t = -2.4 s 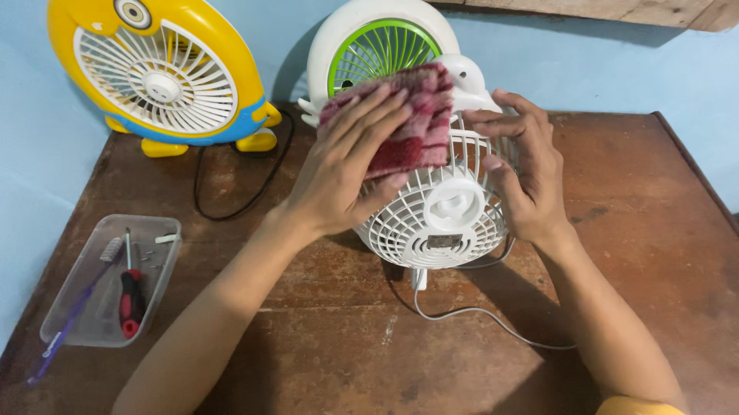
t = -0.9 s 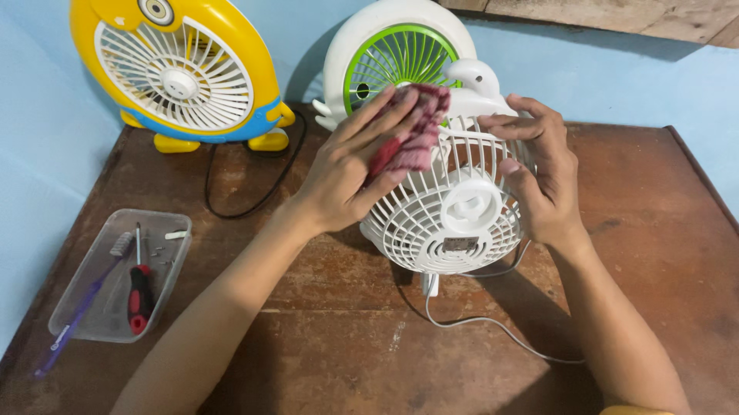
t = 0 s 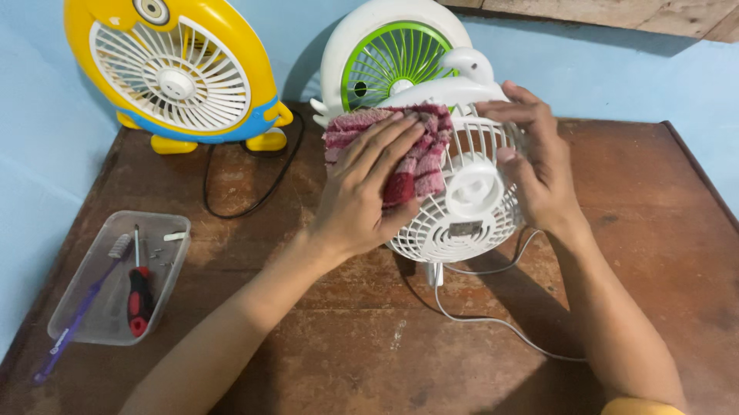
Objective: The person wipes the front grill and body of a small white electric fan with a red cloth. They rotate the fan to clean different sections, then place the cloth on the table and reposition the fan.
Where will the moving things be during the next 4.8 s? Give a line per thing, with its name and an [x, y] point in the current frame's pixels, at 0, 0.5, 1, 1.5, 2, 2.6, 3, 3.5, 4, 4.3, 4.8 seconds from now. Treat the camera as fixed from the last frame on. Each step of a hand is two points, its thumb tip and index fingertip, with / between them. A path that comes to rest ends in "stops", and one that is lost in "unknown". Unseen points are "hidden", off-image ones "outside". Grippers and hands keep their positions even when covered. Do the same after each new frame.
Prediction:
small white fan: [441, 173] [448, 165] [444, 166] [439, 154] [445, 159] [442, 164] [442, 158] [441, 163] [436, 164] [444, 169] [439, 164]
red and pink striped cloth: [393, 150] [420, 176] [390, 149] [410, 190] [403, 198] [379, 144] [404, 210] [395, 209] [317, 90] [418, 95] [368, 137]
left hand: [426, 201]/[416, 131] [445, 236]/[456, 176] [419, 197]/[416, 130] [432, 251]/[444, 187] [422, 243]/[441, 203] [389, 180]/[389, 121] [423, 258]/[441, 216] [413, 234]/[423, 198] [336, 119]/[339, 82] [417, 125]/[416, 65] [370, 165]/[376, 106]
right hand: [499, 150]/[493, 118] [489, 158]/[478, 115] [475, 151]/[473, 111] [474, 157]/[475, 111] [477, 156]/[475, 111] [474, 156]/[476, 109] [478, 155]/[476, 108] [473, 157]/[475, 108] [478, 161]/[479, 112] [479, 164]/[478, 115] [477, 157]/[474, 111]

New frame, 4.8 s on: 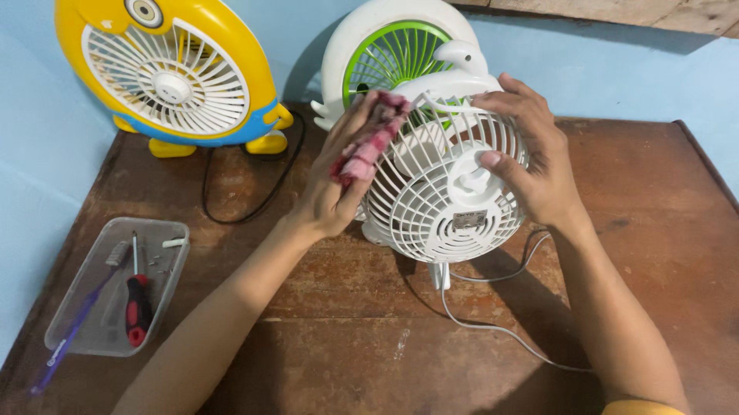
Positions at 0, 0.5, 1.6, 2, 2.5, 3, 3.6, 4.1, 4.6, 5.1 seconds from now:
red and pink striped cloth: [369, 138] [362, 132] [341, 195] [358, 222] [402, 243] [370, 192] [398, 207] [385, 146] [410, 191] [389, 143]
left hand: [371, 167]/[378, 106] [373, 169]/[363, 108] [351, 225]/[351, 172] [391, 246]/[364, 197] [433, 296]/[438, 243] [396, 221]/[376, 162] [418, 232]/[427, 193] [414, 170]/[402, 110] [413, 258]/[447, 177] [405, 171]/[392, 107]

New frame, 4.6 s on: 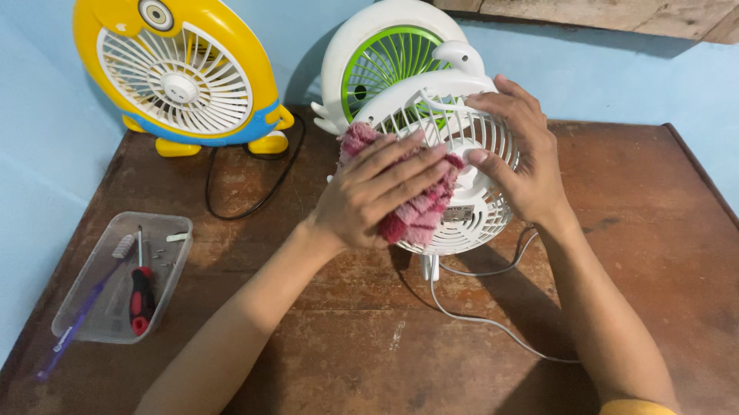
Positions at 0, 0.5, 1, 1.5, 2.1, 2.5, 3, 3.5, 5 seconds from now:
red and pink striped cloth: [404, 184] [385, 140] [380, 143] [398, 170] [395, 193] [390, 143] [405, 188] [369, 160] [373, 158]
left hand: [406, 247]/[439, 171] [400, 166]/[387, 106] [408, 175]/[391, 109] [422, 223]/[419, 154] [415, 250]/[427, 182] [405, 176]/[403, 113] [415, 259]/[440, 185] [382, 189]/[378, 132] [370, 207]/[378, 155]

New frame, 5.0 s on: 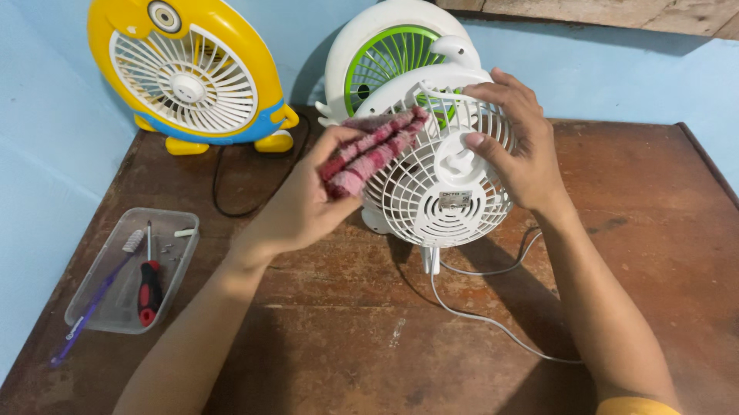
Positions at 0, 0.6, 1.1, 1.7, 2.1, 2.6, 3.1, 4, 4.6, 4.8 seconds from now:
small white fan: [434, 156] [431, 150] [431, 154] [431, 152] [433, 157] [435, 161] [439, 163] [439, 162] [444, 167] [439, 165]
red and pink striped cloth: [369, 150] [415, 210] [363, 178] [408, 197] [391, 141] [414, 143] [411, 149] [454, 130] [461, 140] [450, 145]
left hand: [367, 198]/[374, 148] [420, 240]/[444, 225] [383, 214]/[377, 155] [429, 251]/[430, 199] [412, 180]/[394, 117] [428, 202]/[435, 133] [425, 206]/[428, 136] [491, 180]/[477, 101] [450, 155]/[440, 75] [400, 88]/[393, 70]
right hand: [466, 141]/[469, 97] [463, 142]/[464, 99] [463, 143]/[464, 99] [463, 138]/[465, 97] [463, 146]/[463, 99] [479, 138]/[478, 105] [481, 90]/[487, 65] [526, 87]/[491, 56] [478, 159]/[487, 128] [480, 162]/[485, 133]

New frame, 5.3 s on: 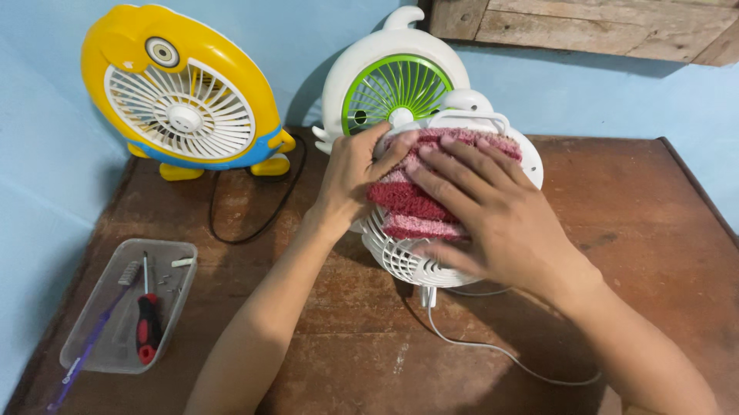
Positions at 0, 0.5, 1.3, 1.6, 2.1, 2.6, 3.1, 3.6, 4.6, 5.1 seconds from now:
small white fan: [445, 196] [442, 193] [444, 191] [440, 193] [439, 190] [433, 181] [433, 181] [435, 181] [435, 177] [438, 184]
red and pink striped cloth: [439, 184] [447, 236] [464, 239] [533, 189] [477, 256] [550, 175] [484, 242] [542, 170] [535, 197] [521, 214]
left hand: [404, 135]/[394, 151] [393, 126]/[384, 155] [414, 137]/[403, 150] [412, 134]/[406, 148] [410, 125]/[392, 150] [400, 120]/[382, 149] [399, 117]/[383, 146] [403, 122]/[387, 148] stops
right hand: [419, 248]/[417, 167] [459, 274]/[435, 234] [456, 263]/[461, 224] [522, 214]/[514, 199] [451, 282]/[467, 255] [536, 204]/[514, 213] [439, 274]/[458, 238] [530, 195]/[510, 200] [516, 214]/[520, 195] [504, 236]/[528, 200]

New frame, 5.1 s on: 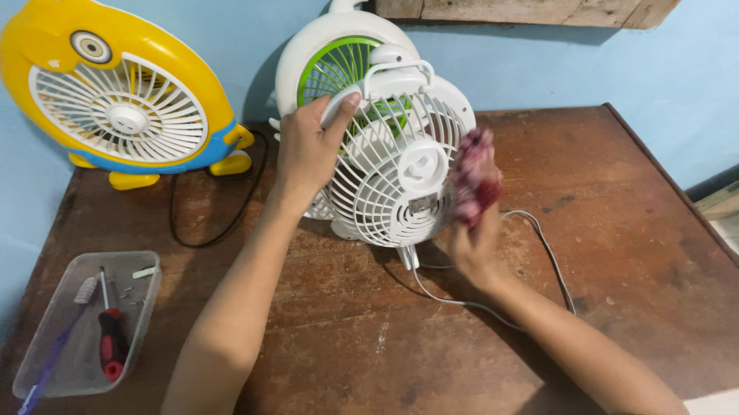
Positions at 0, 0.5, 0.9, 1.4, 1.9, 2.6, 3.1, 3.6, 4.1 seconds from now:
small white fan: [395, 157] [394, 157] [393, 158] [387, 154] [382, 151] [444, 171] [456, 176] [463, 183] [466, 181]
red and pink striped cloth: [475, 179] [469, 153] [469, 123] [441, 220] [454, 208] [506, 216] [532, 213] [439, 278] [500, 275]
left hand: [356, 98]/[344, 128] [353, 102]/[347, 129] [354, 104]/[344, 132] [343, 97]/[334, 129] [336, 96]/[328, 124] [410, 156]/[402, 168] [474, 186]/[462, 184] [447, 86]/[448, 95] [429, 118]/[429, 106]
right hand: [462, 202]/[480, 165] [466, 181]/[455, 158] [467, 148]/[466, 161] [414, 246]/[412, 218] [447, 229]/[433, 223] [490, 224]/[504, 192] [520, 211]/[525, 188] [438, 299]/[430, 242] [487, 282]/[498, 258]

